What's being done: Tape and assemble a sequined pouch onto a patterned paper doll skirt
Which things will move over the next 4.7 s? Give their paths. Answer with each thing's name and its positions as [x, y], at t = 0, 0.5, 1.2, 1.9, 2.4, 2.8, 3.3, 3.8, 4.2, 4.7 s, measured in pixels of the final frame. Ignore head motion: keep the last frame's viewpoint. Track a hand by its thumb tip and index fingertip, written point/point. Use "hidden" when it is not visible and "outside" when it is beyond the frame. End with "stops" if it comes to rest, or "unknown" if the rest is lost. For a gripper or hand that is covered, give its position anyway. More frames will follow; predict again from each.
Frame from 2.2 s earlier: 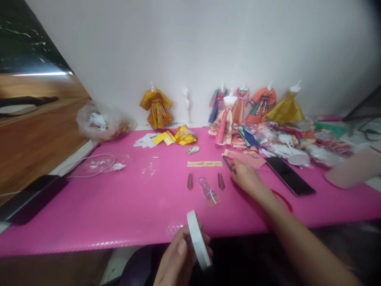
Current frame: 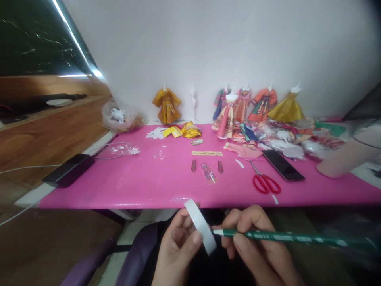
green patterned pencil: [292, 238] [282, 249] [280, 254] [279, 254] [277, 253] [278, 254] [278, 254] [279, 253] stops
left hand: [203, 232]/[203, 211] [203, 233]/[203, 212] [204, 235]/[204, 212] [205, 238]/[205, 217] [205, 237]/[206, 217] [206, 236]/[206, 217] [206, 240]/[206, 219] [207, 240]/[207, 217] [209, 244]/[209, 219] [211, 244]/[209, 220]
right hand: [241, 233]/[240, 243] [240, 237]/[239, 248] [235, 241]/[237, 251] [235, 240]/[236, 252] [237, 242]/[239, 255] [235, 241]/[237, 253] [237, 241]/[237, 254] [237, 239]/[238, 252] [236, 240]/[239, 252] [239, 239]/[239, 252]

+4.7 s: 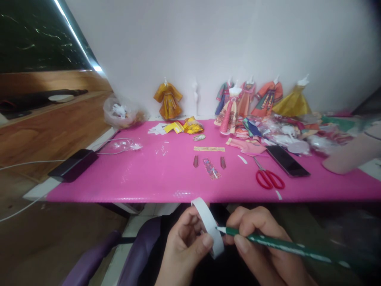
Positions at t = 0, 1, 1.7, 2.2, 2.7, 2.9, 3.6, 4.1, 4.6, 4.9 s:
white tape roll: [208, 227] [209, 228] [210, 230] [210, 231] [212, 233] [210, 230] [220, 218] [210, 220] stops
green patterned pencil: [288, 247] [287, 247] [287, 248] [287, 247] [288, 246] [288, 240] [280, 237] [277, 233] [258, 237] [268, 239]
left hand: [214, 238]/[212, 215] [215, 242]/[211, 211] [218, 246]/[215, 218] [220, 248]/[216, 218] [221, 252]/[217, 217] [216, 247]/[212, 213] [182, 218]/[183, 218] [208, 237]/[206, 242] [216, 242]/[209, 250] [217, 241]/[212, 246]
right hand: [243, 233]/[242, 246] [243, 236]/[242, 248] [243, 237]/[243, 250] [243, 233]/[243, 248] [241, 231]/[240, 245] [250, 227]/[240, 233] [237, 233]/[244, 224] [238, 217]/[252, 211] [227, 234]/[237, 223] [237, 226]/[243, 219]

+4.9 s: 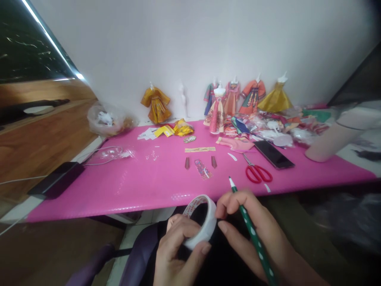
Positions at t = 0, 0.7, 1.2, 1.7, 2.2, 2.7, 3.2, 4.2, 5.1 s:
white tape roll: [199, 222] [203, 226] [196, 223] [195, 222] [188, 213] [185, 210] [186, 208] hidden [172, 201]
green patterned pencil: [252, 233] [256, 233] [263, 230] [239, 233] [222, 242] [237, 235] [241, 235] [224, 157] [216, 153]
left hand: [207, 242]/[203, 247] [208, 240]/[203, 245] [200, 232]/[199, 240] [182, 223]/[184, 215] [197, 227]/[193, 210] [194, 226]/[192, 215] [194, 222]/[195, 215] unknown
right hand: [224, 224]/[229, 216] [224, 221]/[228, 214] [226, 210]/[231, 206] [212, 227]/[220, 225] [204, 231]/[210, 241] [209, 228]/[222, 229] [209, 230]/[224, 229] [215, 149]/[214, 145] [245, 148]/[248, 144]

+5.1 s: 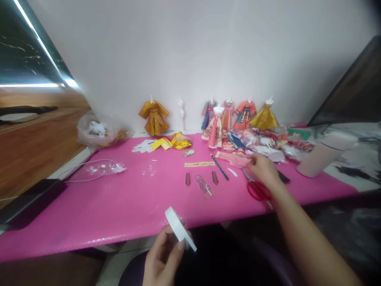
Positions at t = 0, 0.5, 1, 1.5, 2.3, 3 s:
white tape roll: [179, 227] [182, 229] [178, 224] [167, 227] [171, 228] [173, 228]
red-handled scissors: [255, 187] [260, 191] [255, 212] [242, 268] outside outside
left hand: [187, 240]/[186, 229] [188, 237]/[186, 224] [182, 233]/[184, 223] [172, 241]/[172, 228] [183, 243]/[182, 233] [186, 245]/[184, 235]
right hand: [245, 163]/[247, 159] [255, 186]/[260, 184] unknown

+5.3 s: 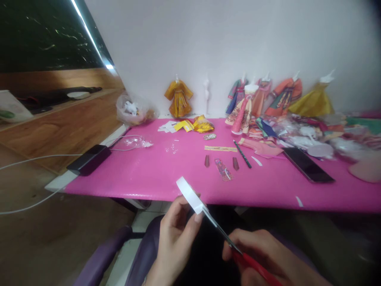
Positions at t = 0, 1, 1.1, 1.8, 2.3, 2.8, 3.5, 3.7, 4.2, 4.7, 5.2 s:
white tape roll: [190, 195] [191, 195] [190, 195] [184, 195] [209, 206] [223, 213] [204, 209] [189, 203] [194, 208] [197, 209] [199, 211]
red-handled scissors: [239, 252] [240, 251] [240, 251] [251, 246] [247, 234] [259, 216] [250, 228] [238, 233] [244, 242] stops
left hand: [201, 211]/[203, 204] [201, 208]/[203, 201] [201, 209]/[202, 202] [196, 212]/[193, 202] [207, 209]/[208, 203] [217, 227]/[220, 227] [203, 213]/[199, 226] [193, 207]/[189, 217] [196, 212]/[193, 224] [200, 217]/[197, 232] [203, 219]/[199, 235]
right hand: [231, 272]/[225, 268] [230, 281]/[225, 265] [231, 280]/[225, 266] [244, 269]/[234, 252] [227, 243]/[228, 212] [237, 221]/[240, 204] [229, 229]/[230, 206] [225, 241]/[227, 224] [237, 264]/[234, 253] [238, 264]/[230, 255] [237, 265]/[232, 258]

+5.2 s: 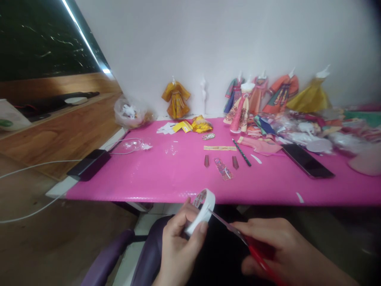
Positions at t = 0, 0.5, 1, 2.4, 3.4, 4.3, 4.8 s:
white tape roll: [200, 211] [200, 212] [200, 210] [182, 165] stops
red-handled scissors: [247, 242] [247, 242] [247, 241] [243, 187] [244, 185] [265, 160] [263, 157]
small white tape piece: hidden hidden hidden [219, 182] hidden [227, 177] [230, 178]
left hand: [204, 220]/[201, 236] [204, 222]/[200, 238] [204, 219]/[201, 233] [192, 171]/[189, 166] [212, 172]/[212, 174] [222, 182]/[225, 179] [228, 183]/[229, 181]
right hand: [241, 263]/[235, 257] [241, 265]/[234, 257] [240, 258]/[235, 253] [249, 202]/[236, 190] [251, 199]/[244, 190] [261, 167]/[259, 170] [234, 177]/[232, 176]

